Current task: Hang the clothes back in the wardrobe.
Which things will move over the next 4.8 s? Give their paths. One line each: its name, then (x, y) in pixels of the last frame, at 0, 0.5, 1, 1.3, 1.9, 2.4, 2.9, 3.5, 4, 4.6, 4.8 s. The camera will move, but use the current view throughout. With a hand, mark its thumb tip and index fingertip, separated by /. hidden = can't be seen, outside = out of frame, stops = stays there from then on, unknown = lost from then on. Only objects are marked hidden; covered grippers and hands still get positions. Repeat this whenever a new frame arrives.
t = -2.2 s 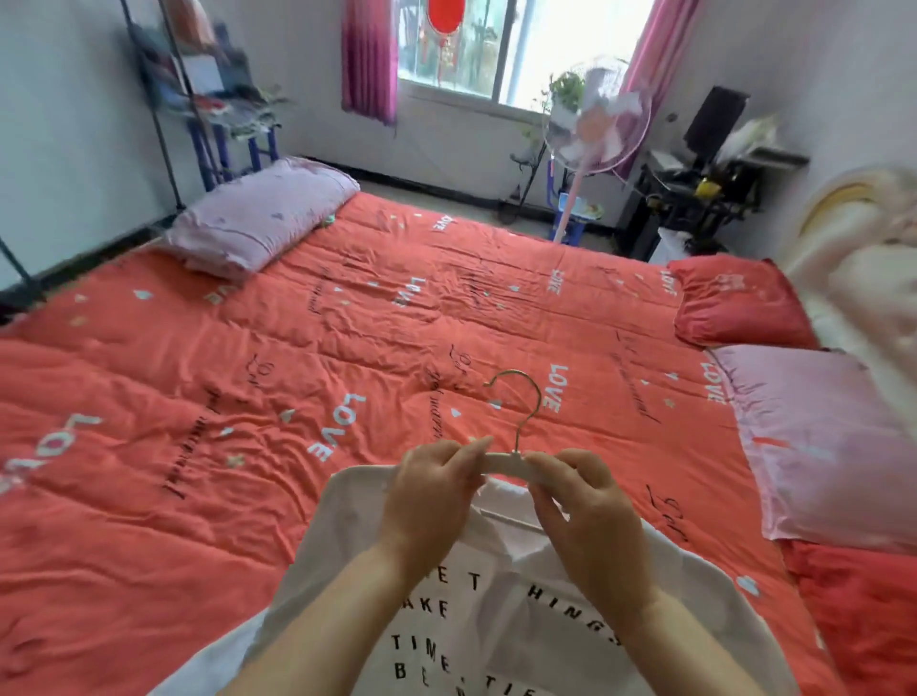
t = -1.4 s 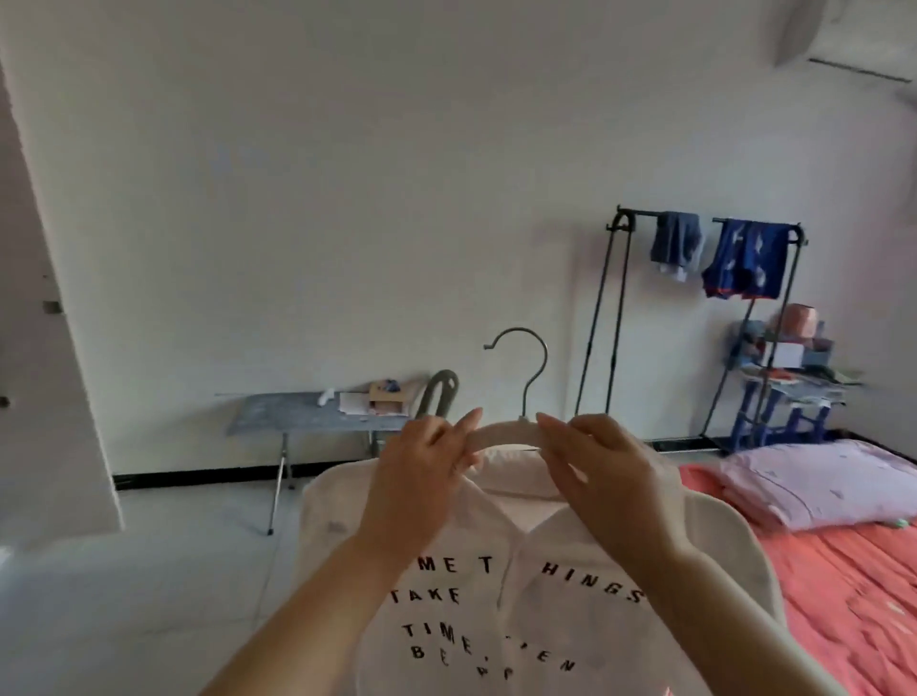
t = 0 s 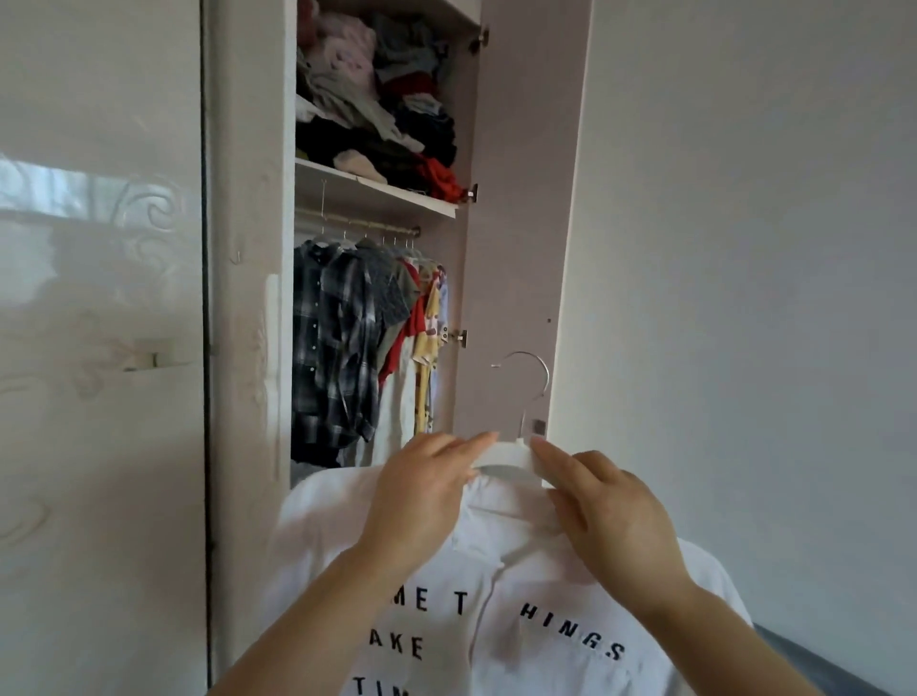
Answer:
white shirt with black lettering on a hanger: (490, 624) (450, 487) (398, 418) (363, 391) (314, 323) (301, 288) (293, 302) (310, 312) stops
left hand: (461, 470)/(489, 425) (432, 375)/(442, 351) (391, 339)/(398, 321) (355, 320)/(362, 306) (299, 268)/(304, 256) (287, 268)/(287, 252) (281, 275)/(279, 260) (295, 307)/(290, 294) (318, 386)/(305, 376) (370, 502)/(347, 491) (376, 577)/(343, 567)
right hand: (559, 499)/(539, 446) (479, 387)/(470, 362) (427, 347)/(422, 327) (387, 328)/(381, 311) (333, 264)/(327, 254) (324, 234)/(317, 229) (311, 254)/(306, 243) (313, 314)/(305, 299) (341, 384)/(331, 370) (381, 488)/(361, 477) (386, 547)/(364, 539)

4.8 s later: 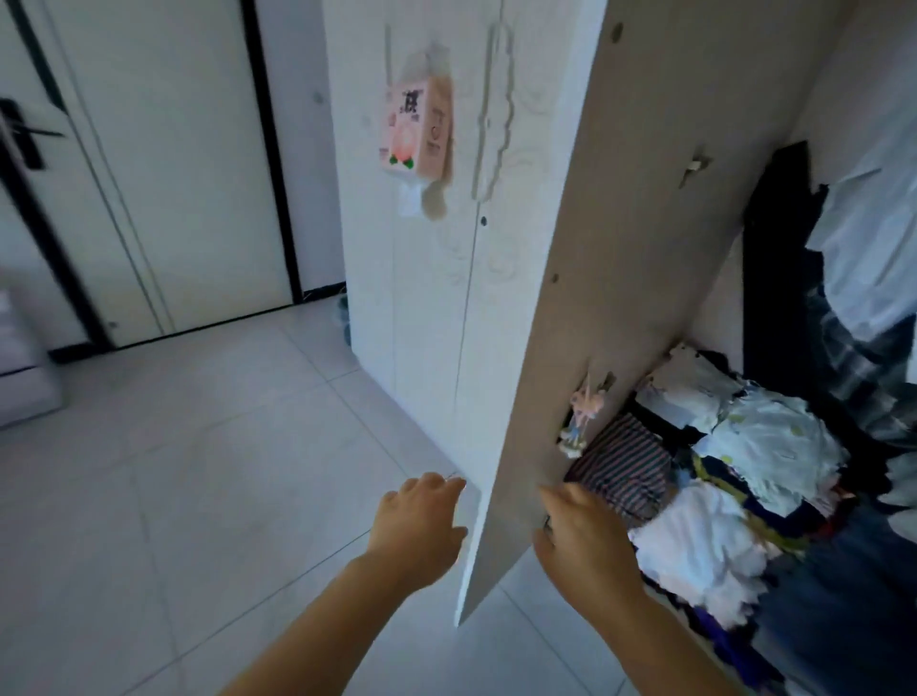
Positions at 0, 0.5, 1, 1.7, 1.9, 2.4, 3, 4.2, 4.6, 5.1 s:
left hand: (468, 511)/(465, 461) outside outside outside outside outside outside outside outside outside
right hand: (529, 515)/(529, 475) (78, 615)/(79, 554) outside outside outside outside outside outside outside outside

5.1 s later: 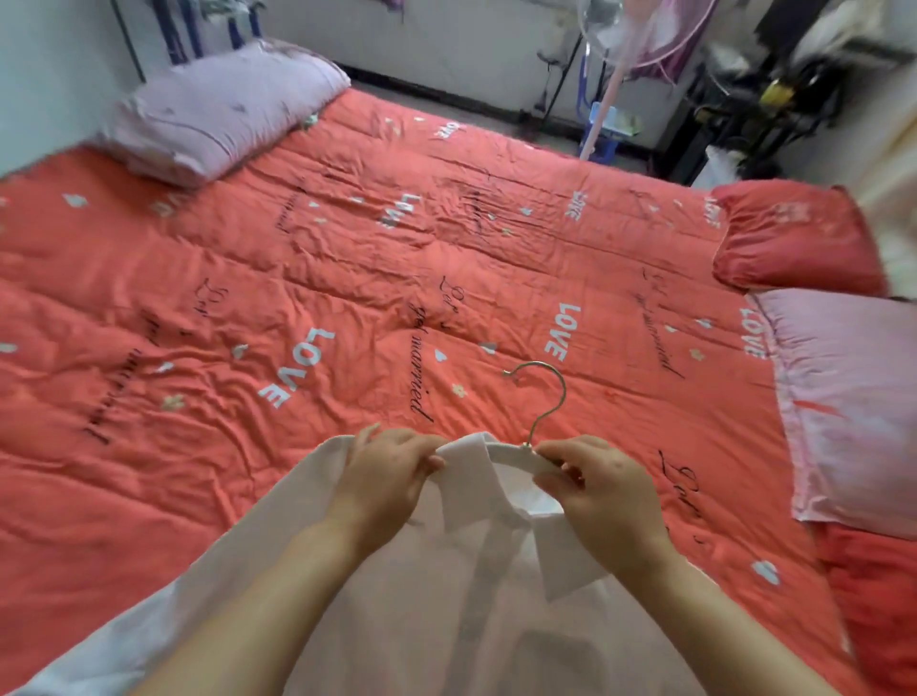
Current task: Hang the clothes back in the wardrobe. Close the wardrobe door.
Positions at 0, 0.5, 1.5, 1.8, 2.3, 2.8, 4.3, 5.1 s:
plain white shirt on a hanger: (480, 603) outside hidden hidden hidden hidden hidden hidden

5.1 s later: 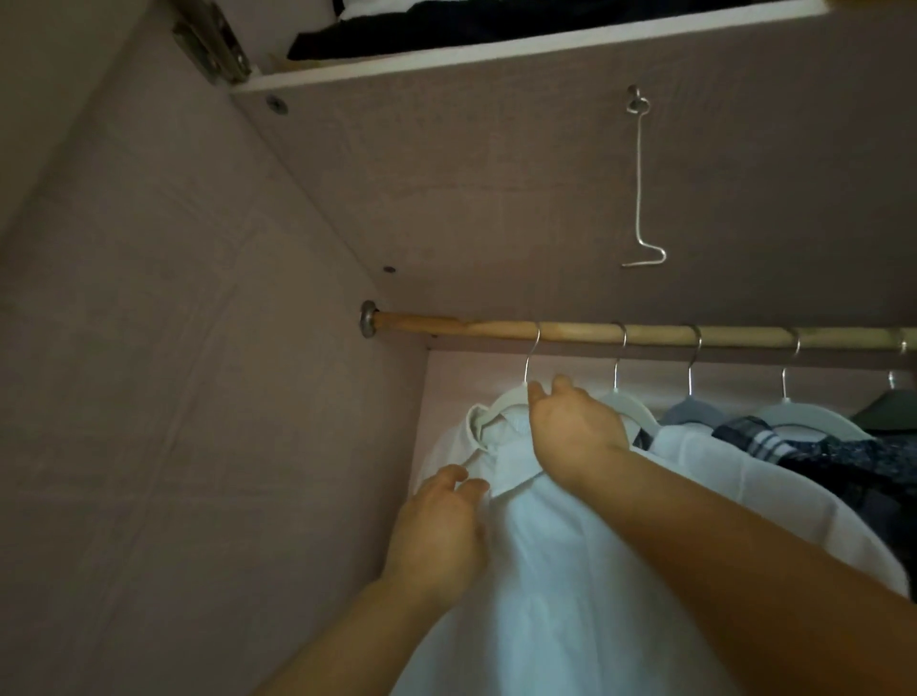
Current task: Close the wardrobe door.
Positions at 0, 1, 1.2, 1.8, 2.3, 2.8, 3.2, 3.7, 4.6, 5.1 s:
plain white shirt on a hanger: (552, 596) outside outside outside outside outside outside hidden hidden hidden
white wardrobe door with gold swirls: (50, 86) (50, 86) (50, 86) (50, 86) (50, 86) (50, 86) outside hidden (353, 664) (337, 620)
left hand: (476, 511)/(488, 465) outside unknown
right hand: (557, 424)/(540, 381) outside unknown

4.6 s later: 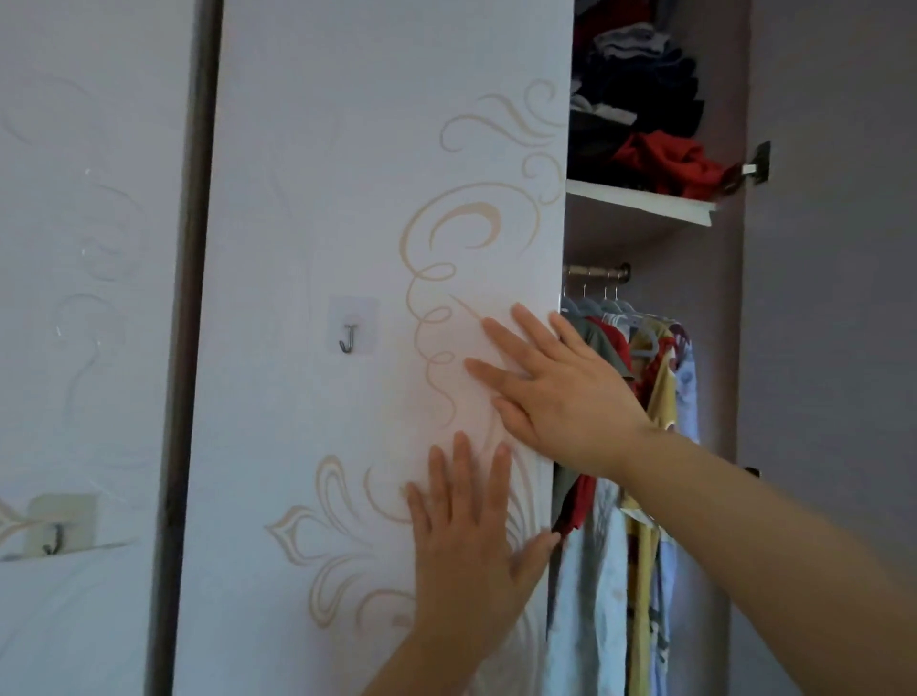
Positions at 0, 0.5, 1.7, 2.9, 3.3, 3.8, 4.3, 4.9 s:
white wardrobe door with gold swirls: (372, 359) (361, 361) (400, 410) stops
white wardrobe door with gold swirls: (834, 330) (834, 330) (834, 330) outside (886, 403) (718, 398) (638, 380) (632, 414)
left hand: (547, 518)/(493, 448) (508, 499)/(492, 443) (576, 487)/(570, 443) outside outside (666, 384)/(672, 347) (538, 381)/(541, 353) (522, 405)/(519, 373)
right hand: (490, 394)/(465, 353) (491, 386)/(472, 348) (586, 402)/(579, 367) outside outside (663, 488)/(679, 433) (529, 449)/(542, 416) (522, 454)/(537, 418)

